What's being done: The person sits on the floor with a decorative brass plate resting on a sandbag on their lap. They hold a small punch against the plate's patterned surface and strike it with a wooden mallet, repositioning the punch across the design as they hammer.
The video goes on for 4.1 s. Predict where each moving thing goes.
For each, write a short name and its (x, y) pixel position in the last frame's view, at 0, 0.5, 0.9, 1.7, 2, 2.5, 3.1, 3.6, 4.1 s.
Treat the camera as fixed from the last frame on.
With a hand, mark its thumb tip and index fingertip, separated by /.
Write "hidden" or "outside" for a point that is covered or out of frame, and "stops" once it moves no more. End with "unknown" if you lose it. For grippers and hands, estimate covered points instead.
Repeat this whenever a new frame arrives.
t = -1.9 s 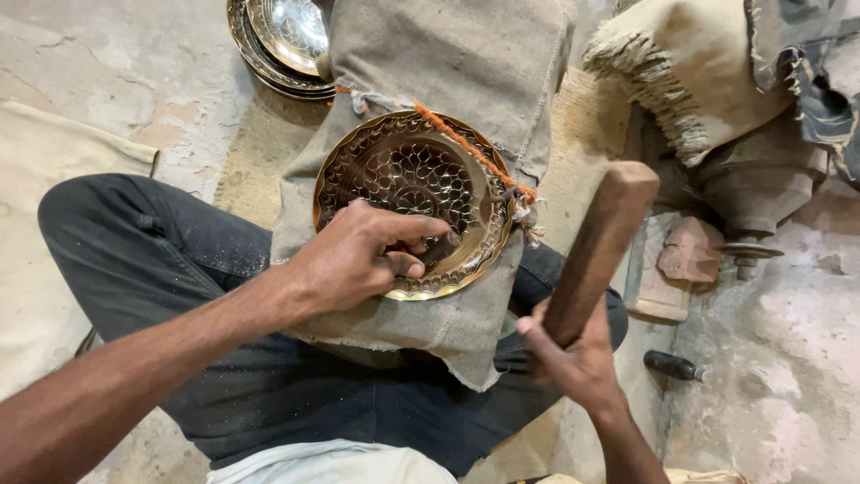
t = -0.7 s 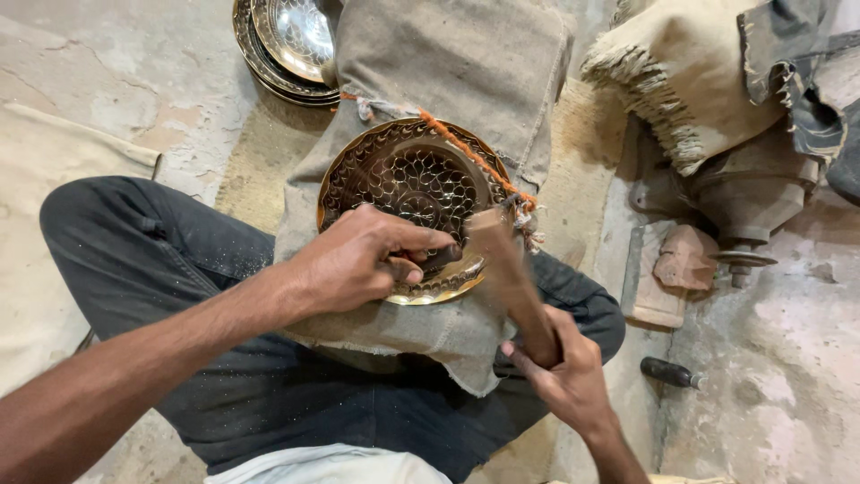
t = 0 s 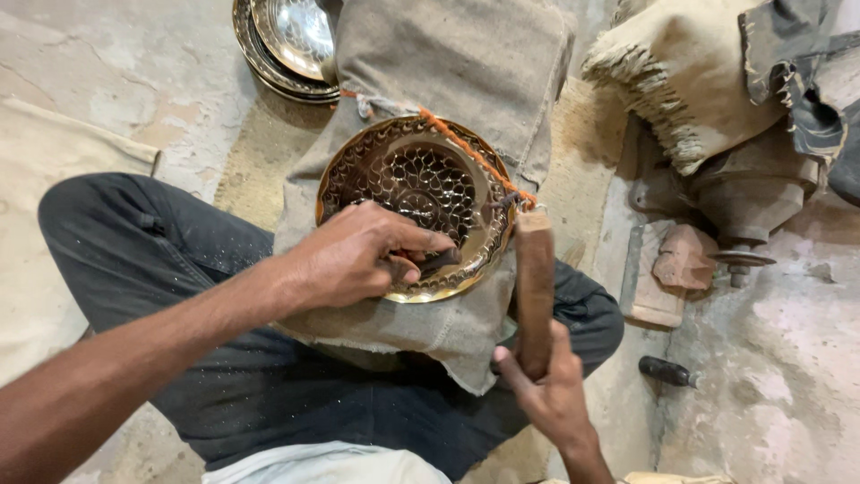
wooden mallet stick: (535, 298) (575, 321) (549, 326) (539, 343) (494, 348) (526, 354) (523, 350) (489, 336) (522, 351)
left hand: (412, 269)/(454, 241) (405, 261)/(444, 234) (398, 260)/(447, 231) (403, 263)/(449, 234) (405, 265)/(444, 241) (404, 271)/(443, 243) (397, 253)/(440, 234) (398, 255)/(435, 235) (398, 260)/(435, 240)
right hand: (501, 351)/(531, 317) (530, 376)/(543, 337) (514, 380)/(526, 348) (500, 400)/(511, 361) (489, 408)/(492, 375) (481, 411)/(489, 381) (484, 397)/(496, 352) (481, 408)/(479, 372) (488, 410)/(493, 366)

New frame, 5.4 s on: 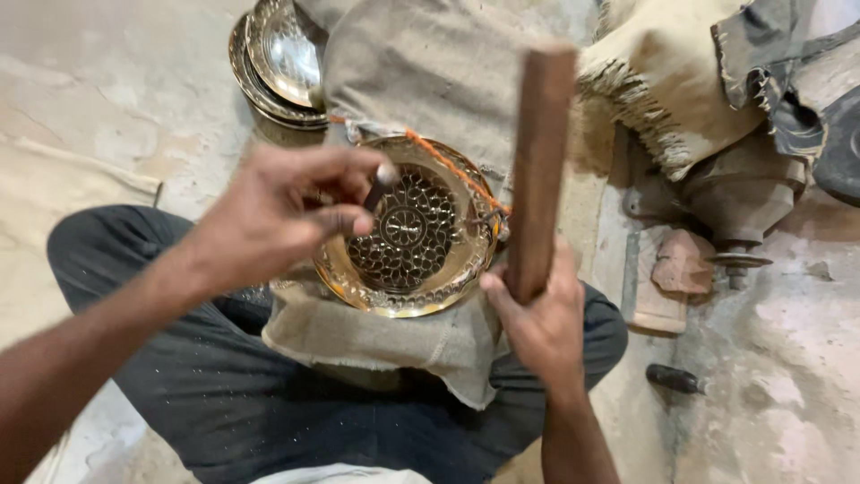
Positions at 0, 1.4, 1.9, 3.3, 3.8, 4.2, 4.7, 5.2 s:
wooden mallet stick: (540, 181) (482, 270) (492, 276) (512, 290) (552, 266) (546, 285) (552, 294) (548, 316)
small metal punch: (378, 190) (420, 266) stops
left hand: (365, 215)/(390, 176) (406, 287)/(424, 266) (403, 287)/(431, 256) (400, 289)/(433, 247) (398, 279)/(432, 242) stops
right hand: (486, 277)/(524, 246) (518, 348)/(514, 291) (530, 352)/(524, 302) (525, 356)/(541, 309) (528, 339)/(537, 305) (542, 352)/(545, 312) (547, 356)/(553, 319) (532, 380)/(535, 339)

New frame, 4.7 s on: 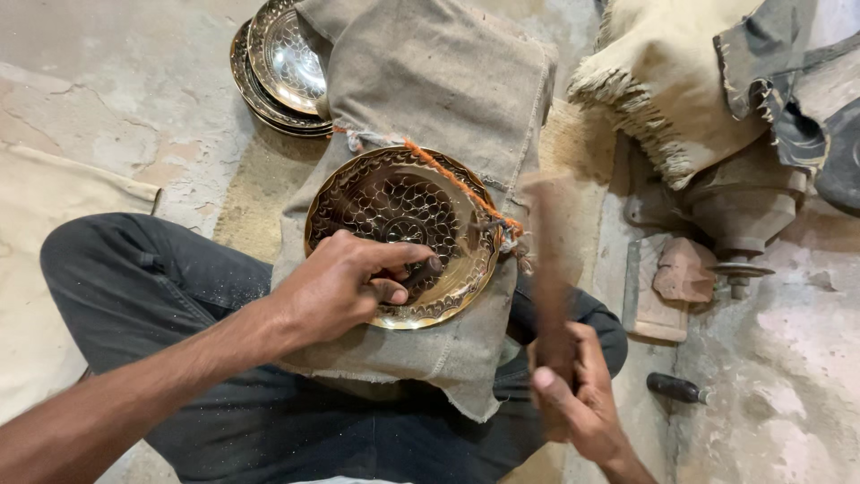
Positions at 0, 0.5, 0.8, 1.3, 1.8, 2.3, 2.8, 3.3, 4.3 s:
wooden mallet stick: (552, 302) (549, 325) (504, 324) (531, 334) (539, 347) (485, 339) (533, 355) (483, 352) (471, 356)
right hand: (548, 366)/(554, 328) (533, 391)/(536, 348) (514, 404)/(521, 360) (531, 396)/(533, 359) (509, 433)/(518, 378) (484, 420)/(484, 385) (509, 413)/(514, 377) (474, 442)/(481, 401) (461, 440)/(468, 399)

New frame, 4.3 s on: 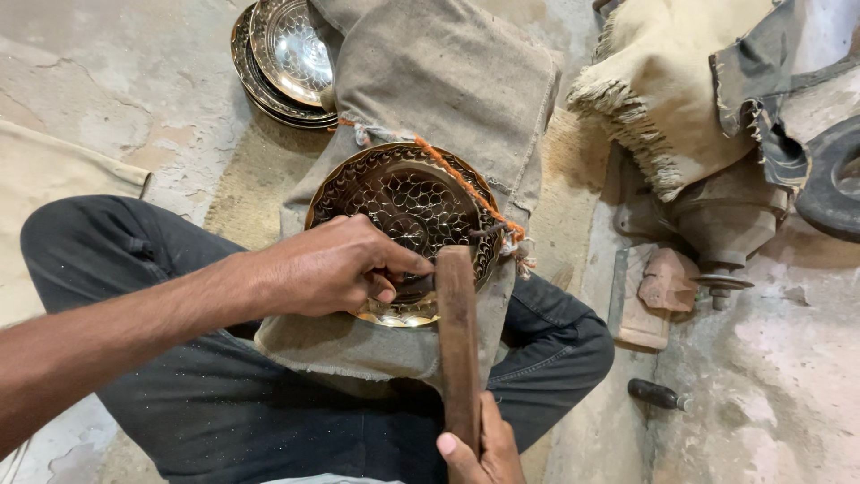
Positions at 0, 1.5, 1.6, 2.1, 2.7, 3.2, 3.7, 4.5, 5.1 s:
wooden mallet stick: (460, 356) (512, 374) (468, 367) (491, 366) (447, 363) (499, 185) (573, 210) (489, 257) (476, 268)
small metal punch: (415, 285) (415, 282) (414, 283) (414, 283) (407, 286) (350, 193) (400, 254) (418, 272) (418, 274)
left hand: (379, 285)/(432, 264) (389, 286)/(432, 266) (384, 286)/(433, 262) (387, 290)/(431, 269) (381, 289)/(418, 274) (344, 232)/(367, 179) (390, 287)/(421, 238) (410, 292)/(434, 257) (407, 292)/(428, 252)
right hand: (446, 440)/(455, 399) (465, 446)/(460, 406) (442, 443)/(448, 404) (455, 440)/(461, 398) (429, 455)/(441, 402) (470, 281)/(502, 238) (539, 294)/(559, 273) (518, 330)/(521, 275) (520, 336)/(518, 272)

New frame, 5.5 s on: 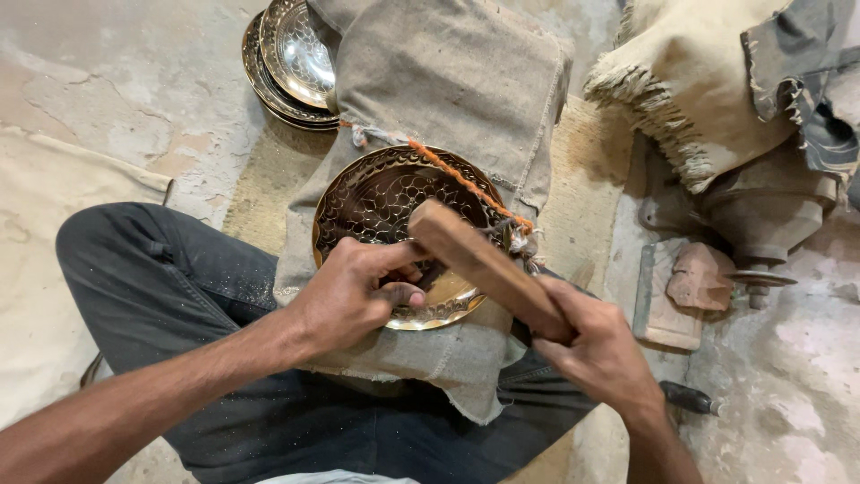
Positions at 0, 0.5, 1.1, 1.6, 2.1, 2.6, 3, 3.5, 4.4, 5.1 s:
wooden mallet stick: (493, 272) (522, 261) (591, 242) (556, 262) (523, 289) (527, 322) (513, 327) (523, 329) (502, 346) (571, 364)
right hand: (534, 343)/(531, 279) (536, 338)/(544, 283) (544, 317)/(573, 281) (534, 331)/(560, 286) (540, 362)/(547, 309) (528, 386)/(549, 328) (503, 397)/(507, 359) (514, 397)/(524, 362) (500, 430)/(506, 388) (538, 424)/(534, 386)

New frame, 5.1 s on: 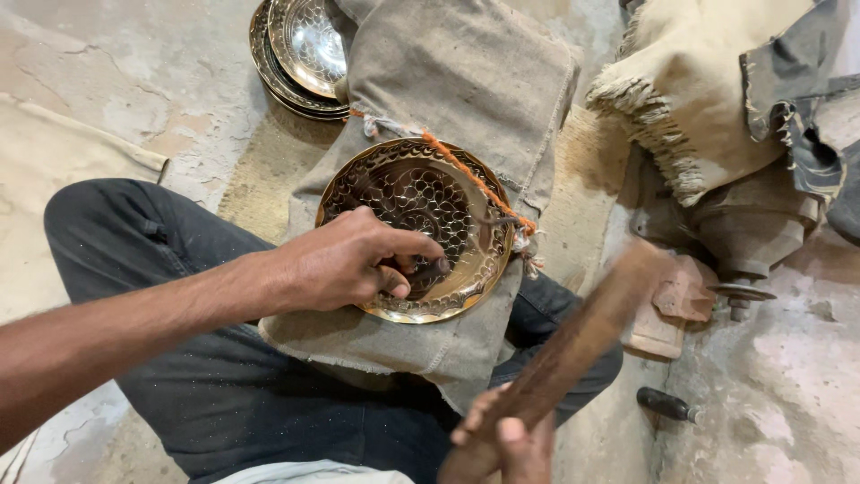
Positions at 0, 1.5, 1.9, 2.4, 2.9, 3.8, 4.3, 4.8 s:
wooden mallet stick: (558, 366) (473, 357) (474, 356) (520, 389) (470, 377) (537, 347) (621, 137) (531, 255)
small metal punch: (427, 273) (428, 275) (427, 276) (426, 279) (424, 280) (417, 239) (386, 226) (425, 274)
left hand: (407, 286)/(438, 254) (405, 288)/(442, 261) (400, 287)/(440, 263) (393, 286)/(441, 265) (386, 281)/(441, 267) (386, 246)/(431, 225) (375, 258)/(405, 209) (402, 286)/(445, 256)
right hand: (523, 424)/(521, 386) (453, 448)/(462, 409) (458, 443)/(464, 402) (469, 452)/(476, 410) (446, 451)/(452, 413) (484, 418)/(518, 374) (531, 229)/(586, 208) (513, 340)/(542, 296)

